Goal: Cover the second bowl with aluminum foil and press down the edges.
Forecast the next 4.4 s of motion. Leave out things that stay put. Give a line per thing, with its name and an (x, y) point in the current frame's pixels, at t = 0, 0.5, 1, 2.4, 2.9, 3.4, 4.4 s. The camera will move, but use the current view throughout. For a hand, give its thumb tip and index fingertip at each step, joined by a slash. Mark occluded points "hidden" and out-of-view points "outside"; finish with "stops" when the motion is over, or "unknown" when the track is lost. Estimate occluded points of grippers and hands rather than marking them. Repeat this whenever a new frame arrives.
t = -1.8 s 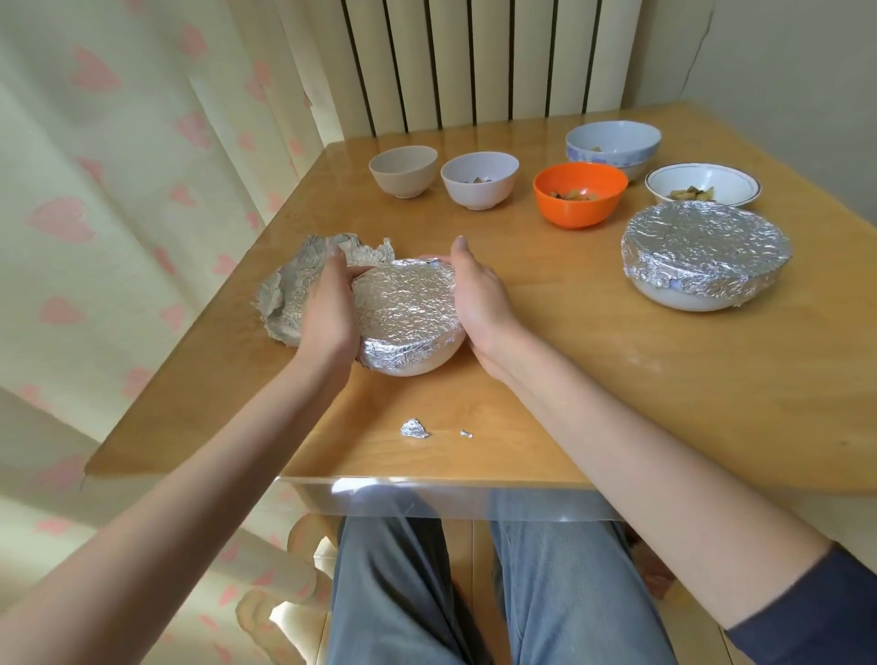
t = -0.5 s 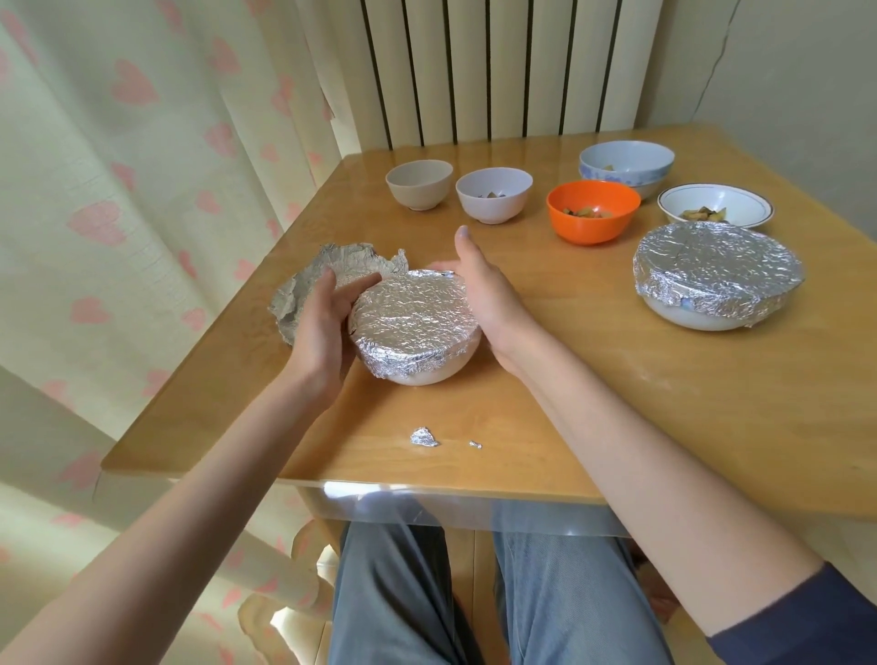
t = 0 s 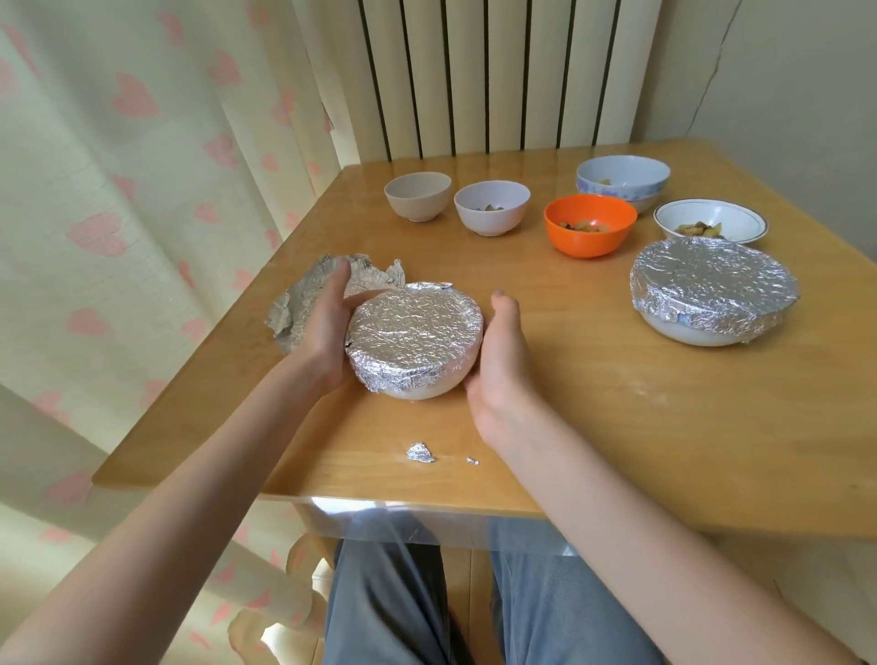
left hand: (349, 258)/(404, 298) (337, 261)/(401, 298) (367, 279)/(399, 303) (335, 266)/(399, 286) (392, 402)/(360, 255) (405, 417)/(391, 293) (394, 411)/(389, 299)
right hand: (484, 294)/(440, 316) (481, 279)/(465, 288) (434, 281)/(437, 292) (486, 271)/(452, 278) (444, 394)/(484, 281) (417, 395)/(461, 292) (450, 385)/(451, 305)

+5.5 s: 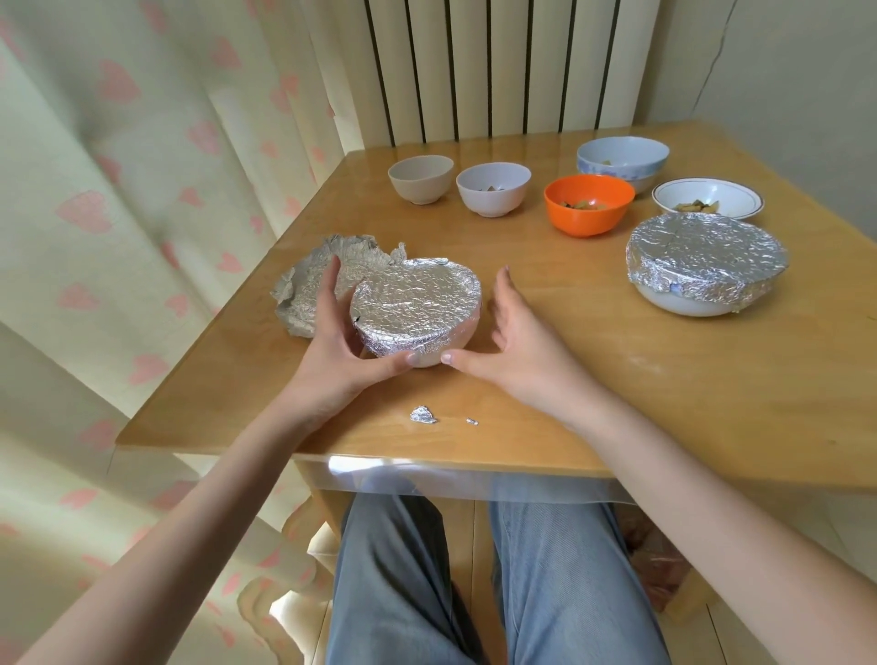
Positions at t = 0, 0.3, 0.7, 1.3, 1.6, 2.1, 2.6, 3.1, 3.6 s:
left hand: (417, 360)/(344, 262) (418, 368)/(354, 269) (417, 368)/(372, 280) (416, 375)/(381, 274) (418, 382)/(386, 280) (412, 378)/(369, 272) (388, 380)/(391, 291) (393, 386)/(389, 285) (364, 397)/(385, 326)
right hand: (432, 357)/(499, 267) (437, 368)/(483, 280) (447, 376)/(481, 282) (453, 383)/(478, 296) (450, 385)/(470, 295) (456, 379)/(481, 296) (461, 372)/(464, 301) (461, 374)/(465, 301) (469, 366)/(459, 306)

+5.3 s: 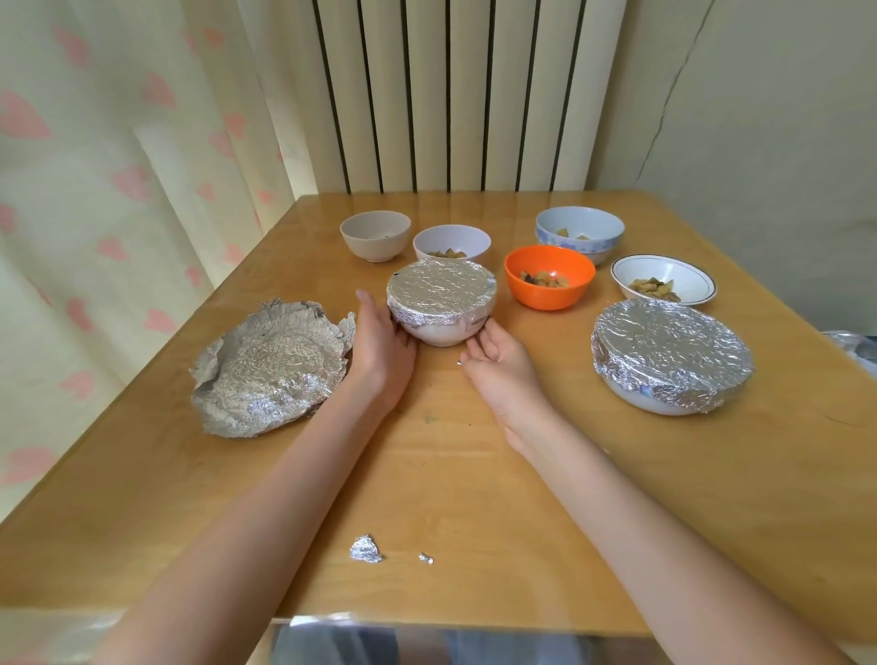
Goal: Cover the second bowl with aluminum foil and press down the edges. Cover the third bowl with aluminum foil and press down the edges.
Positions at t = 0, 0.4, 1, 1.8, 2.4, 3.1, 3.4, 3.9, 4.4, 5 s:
small white bowl covered with foil: (441, 300) (435, 298) (423, 301) stops
blue patterned bowl: (580, 232) (580, 232) (580, 232) (555, 225) (562, 223) (484, 348) (467, 425) (456, 498) stops
round aluminum foil sheet: (274, 366) (274, 366) (274, 366) (274, 366) (274, 366) (274, 366) (275, 359) (218, 295) (410, 334) (477, 362)
left hand: (372, 286)/(410, 289) (363, 286)/(397, 295) (353, 354)/(368, 347) (346, 378)/(342, 354) (349, 380)/(348, 354) (336, 378)/(300, 338) (331, 370)/(315, 369) (185, 312)/(196, 326) (363, 306)/(367, 312) (402, 307)/(413, 339)
right hand: (468, 366)/(482, 311) (464, 369)/(472, 310) (466, 367)/(455, 347) (579, 237)/(577, 232) (588, 225)/(588, 222) (561, 363)/(537, 367) (557, 460)/(522, 444) (541, 406)/(490, 366) (484, 275)/(481, 301) (541, 273)/(544, 296)

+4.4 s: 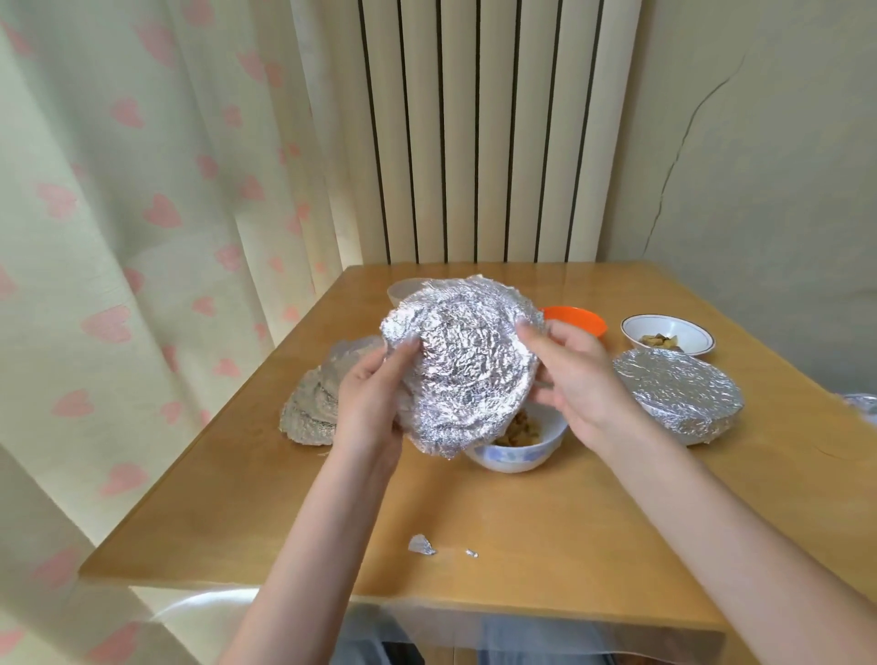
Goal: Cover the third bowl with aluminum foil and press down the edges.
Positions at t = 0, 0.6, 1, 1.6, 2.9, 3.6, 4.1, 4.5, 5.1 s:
blue patterned bowl: (519, 439) (519, 439) (519, 439) (519, 439) (520, 431) (515, 458) stops
round aluminum foil sheet: (462, 363) (514, 384) (509, 386) (521, 387) (523, 412) (520, 441) (507, 444) (515, 442) (515, 445)
left hand: (426, 343)/(426, 349) (453, 345)/(460, 372) (456, 340)/(431, 380) (468, 345)/(441, 374) (535, 473)/(485, 356) (544, 504)/(475, 354) (482, 371)/(492, 377) (525, 473)/(497, 355) (514, 519)/(508, 364)
right hand: (515, 322)/(512, 344) (558, 321)/(562, 338) (552, 330)/(558, 351) (562, 335)/(574, 347) (504, 390)/(501, 359) (509, 386)/(506, 359) (523, 386)/(505, 381) (545, 360)/(516, 368) (543, 379)/(507, 383)

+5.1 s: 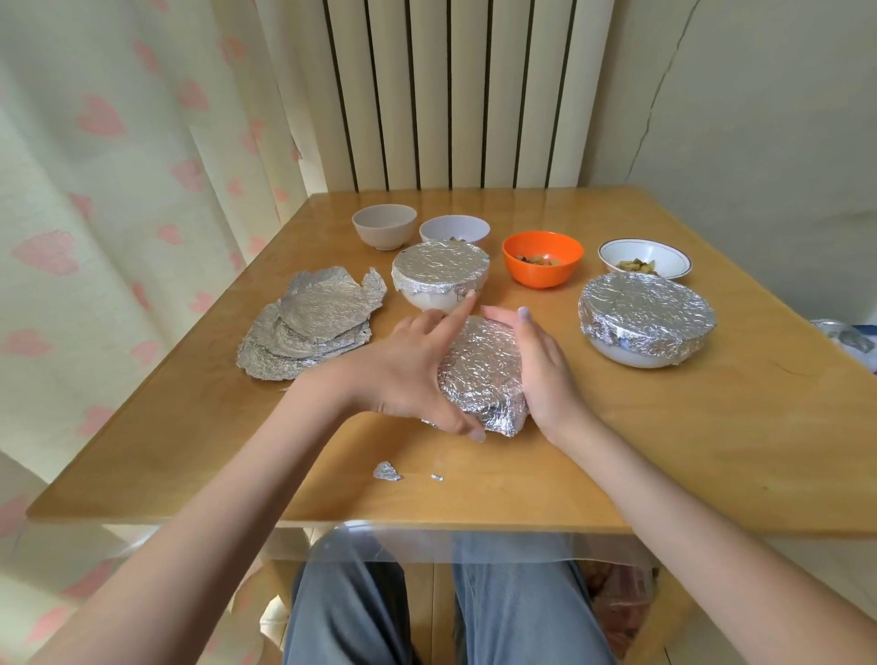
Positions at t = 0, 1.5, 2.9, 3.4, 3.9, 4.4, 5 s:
blue patterned bowl: (477, 388) (464, 392) (457, 390) (456, 396) (454, 398) (433, 401) (438, 401)
round aluminum foil sheet: (480, 370) (470, 366) (459, 368) (454, 375) (454, 379) (432, 383) (438, 382)
left hand: (480, 444)/(477, 289) (487, 397)/(464, 290) (433, 294)/(447, 307) (431, 271)/(444, 274) (440, 286)/(448, 340) (422, 288)/(442, 290) (399, 296)/(429, 319)
right hand: (513, 303)/(476, 309) (482, 279)/(461, 301) (513, 333)/(495, 347) (526, 321)/(556, 307) (540, 344)/(502, 350) (507, 335)/(536, 320) (516, 344)/(494, 333)

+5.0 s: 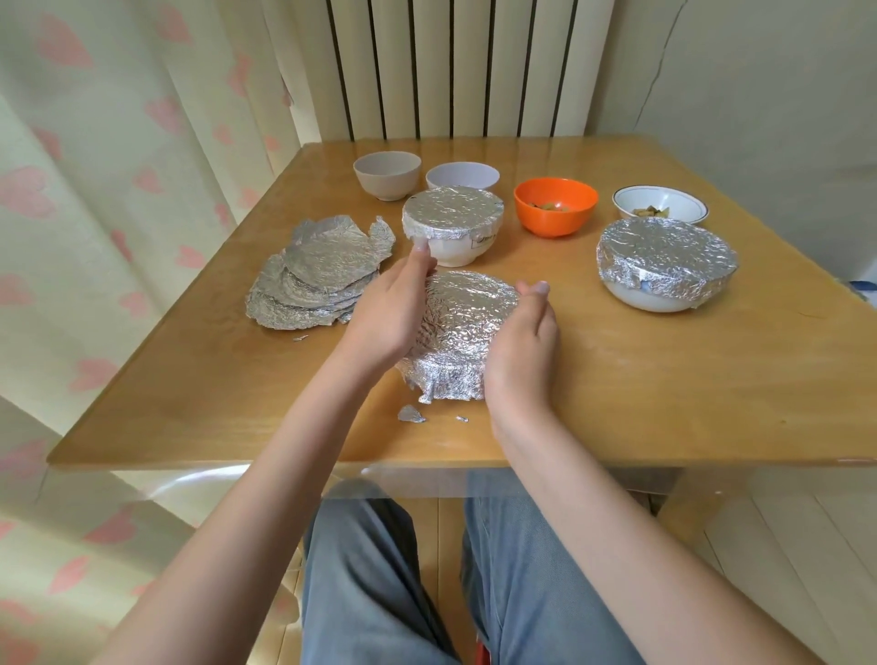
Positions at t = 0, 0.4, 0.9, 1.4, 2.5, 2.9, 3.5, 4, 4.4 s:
blue patterned bowl: (458, 347) (460, 346) (451, 347) (453, 345) (481, 315) (488, 321) (487, 318) (479, 318) (492, 315)
round aluminum foil sheet: (459, 326) (459, 326) (451, 330) (453, 327) (482, 299) (488, 303) (487, 300) (481, 301) (494, 298)
left hand: (418, 237)/(447, 263) (396, 222)/(414, 231) (440, 235)/(469, 274) (397, 243)/(446, 287) (449, 208)/(455, 229) (404, 208)/(421, 220) (417, 213)/(437, 236) (423, 219)/(456, 233) (431, 228)/(457, 229)
right hand: (540, 285)/(514, 277) (593, 270)/(537, 287) (501, 245)/(481, 296) (540, 283)/(507, 295) (544, 242)/(515, 252) (595, 240)/(584, 239) (554, 228)/(510, 256) (559, 270)/(531, 275) (552, 219)/(498, 267)

